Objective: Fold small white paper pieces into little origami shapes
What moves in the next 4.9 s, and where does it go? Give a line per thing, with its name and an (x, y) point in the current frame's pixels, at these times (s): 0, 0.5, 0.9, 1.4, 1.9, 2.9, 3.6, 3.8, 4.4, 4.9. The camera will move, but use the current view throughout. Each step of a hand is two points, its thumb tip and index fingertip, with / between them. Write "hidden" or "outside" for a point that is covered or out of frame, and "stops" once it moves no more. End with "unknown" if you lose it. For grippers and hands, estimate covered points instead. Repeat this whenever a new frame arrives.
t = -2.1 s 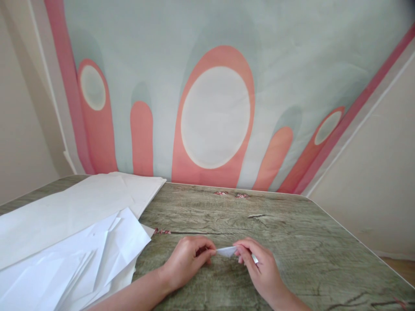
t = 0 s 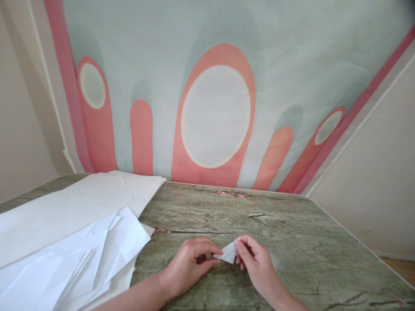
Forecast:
small folded white paper: (228, 254) (232, 271) (232, 269) (225, 251) (221, 255) (223, 260) (221, 261) stops
left hand: (220, 262)/(225, 258) (220, 284)/(233, 284) (217, 278)/(230, 277) (211, 237)/(212, 236) (220, 251)/(220, 259) (224, 275)/(223, 248) (224, 268)/(224, 250) (217, 266)/(224, 249) (213, 260)/(223, 262) (214, 268)/(219, 267)
right hand: (238, 242)/(235, 251) (233, 250)/(236, 265) (236, 250)/(240, 267) (235, 242)/(237, 255) (231, 250)/(229, 258) (223, 265)/(221, 246) (227, 260)/(222, 245) (229, 259)/(218, 247) (228, 262)/(214, 256) (227, 270)/(215, 260)

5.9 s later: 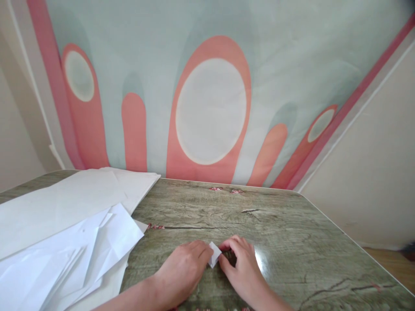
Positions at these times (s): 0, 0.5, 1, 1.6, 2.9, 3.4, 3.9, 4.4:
left hand: (206, 266)/(215, 260) (210, 261)/(220, 254) (205, 259)/(217, 247) (205, 261)/(218, 256) (206, 267)/(219, 255) (206, 270)/(219, 254) (217, 276)/(219, 255) (217, 275)/(220, 253)
right hand: (223, 257)/(221, 255) (221, 250)/(221, 256) (223, 251)/(214, 253) (225, 254)/(220, 256) (232, 255)/(224, 258) (232, 257)/(217, 259) (226, 260)/(217, 262) (230, 257)/(216, 260)

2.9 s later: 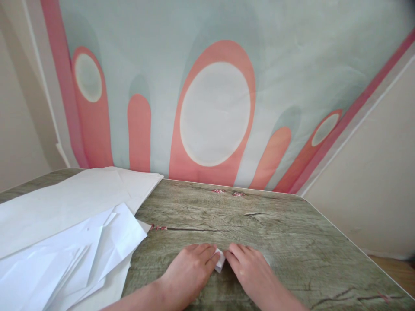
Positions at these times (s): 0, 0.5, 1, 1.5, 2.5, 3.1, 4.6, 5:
small folded white paper: (219, 259) (218, 260) (218, 261) (218, 260) (216, 256) (219, 257) (216, 267) (218, 268)
left hand: (209, 270)/(221, 258) (209, 273)/(222, 257) (219, 280)/(222, 258) (220, 279)/(222, 256) (218, 284)/(226, 259) (217, 268)/(221, 258) (222, 259)/(220, 267) (222, 261)/(220, 270)
right hand: (235, 259)/(227, 261) (235, 261)/(220, 262) (229, 263)/(220, 265) (233, 261)/(219, 263) (229, 253)/(222, 253) (229, 255)/(222, 258) (226, 259)/(223, 260) (226, 259)/(223, 262)

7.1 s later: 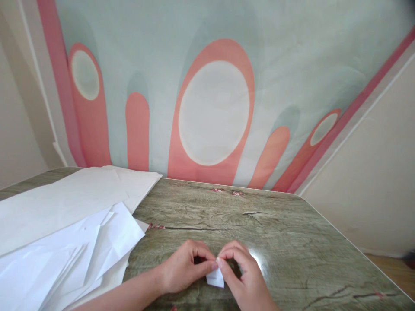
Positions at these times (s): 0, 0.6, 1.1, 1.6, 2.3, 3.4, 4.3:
small folded white paper: (215, 276) (222, 256) (214, 260) (214, 255) (215, 257) (216, 258) (217, 261)
left hand: (221, 263)/(218, 276) (217, 251)/(213, 263) (214, 249)/(214, 258) (215, 265)/(217, 244) (214, 264)/(220, 258) (212, 266)/(208, 268) (208, 259)/(215, 249)
right hand: (222, 261)/(220, 266) (230, 247)/(228, 255) (220, 254)/(221, 266) (219, 253)/(219, 261) (222, 254)/(220, 255) (217, 273)/(217, 270) (224, 255)/(222, 265)

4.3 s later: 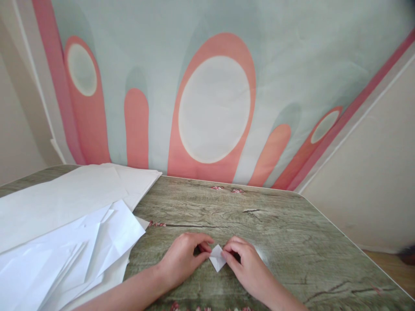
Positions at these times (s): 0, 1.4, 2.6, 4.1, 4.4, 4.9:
left hand: (209, 256)/(216, 246) (210, 250)/(212, 251) (211, 260)/(216, 256) (222, 286)/(222, 263) (220, 292)/(221, 263) (214, 268)/(220, 267)
right hand: (224, 252)/(223, 261) (226, 252)/(225, 256) (222, 250)/(216, 248) (221, 252)/(220, 252) (223, 248)/(221, 251) (227, 261)/(227, 260)

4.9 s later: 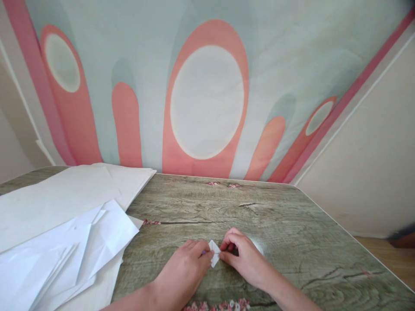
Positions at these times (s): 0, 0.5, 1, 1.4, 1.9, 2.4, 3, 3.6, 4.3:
left hand: (209, 263)/(216, 262) (203, 252)/(211, 242) (206, 250)/(206, 254) (205, 246)/(205, 252) (205, 245)/(204, 251) (205, 248)/(209, 250) (199, 255)/(206, 259) (198, 257)/(203, 261) (202, 263)/(208, 256)
right hand: (222, 256)/(222, 254) (219, 253)/(221, 256) (220, 254)/(221, 257) (221, 249)/(221, 255) (220, 248)/(220, 255) (219, 247)/(221, 253) (217, 248)/(219, 250) (216, 250)/(215, 256) (215, 251)/(213, 258)

